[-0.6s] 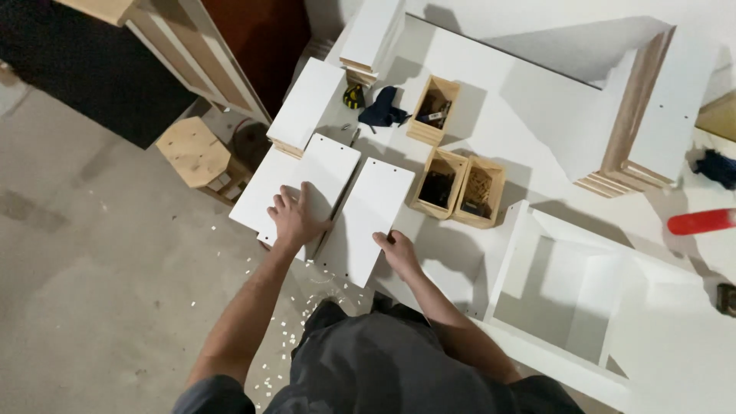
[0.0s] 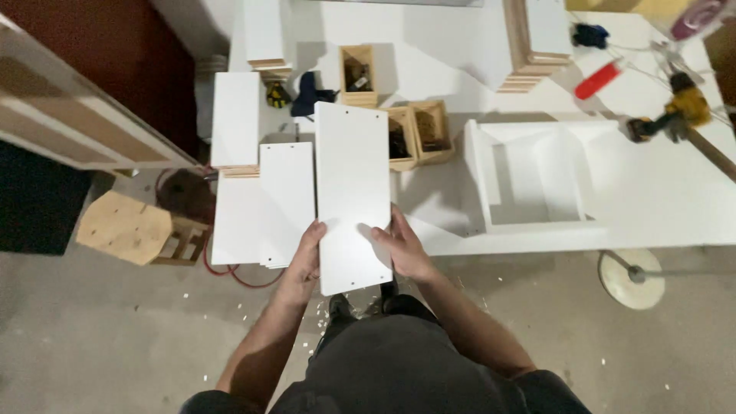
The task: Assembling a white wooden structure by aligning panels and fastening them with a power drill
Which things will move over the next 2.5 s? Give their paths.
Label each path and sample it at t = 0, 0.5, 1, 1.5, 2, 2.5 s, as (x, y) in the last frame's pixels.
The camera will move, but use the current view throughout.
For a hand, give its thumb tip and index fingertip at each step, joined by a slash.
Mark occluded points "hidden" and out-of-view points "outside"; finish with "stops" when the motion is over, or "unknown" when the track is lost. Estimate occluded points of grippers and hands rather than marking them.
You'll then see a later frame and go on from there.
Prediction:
white rectangular panel with drilled holes: (353, 198) (534, 257) outside outside (625, 178) (621, 185)
left hand: (331, 225)/(340, 217) (528, 216)/(519, 207) (680, 289)/(658, 277) outside (551, 183)/(533, 177) (560, 192)/(549, 195)
right hand: (361, 224)/(368, 197) (539, 289)/(554, 265) (719, 302)/outside outside (628, 172)/(626, 177) (621, 184)/(624, 190)

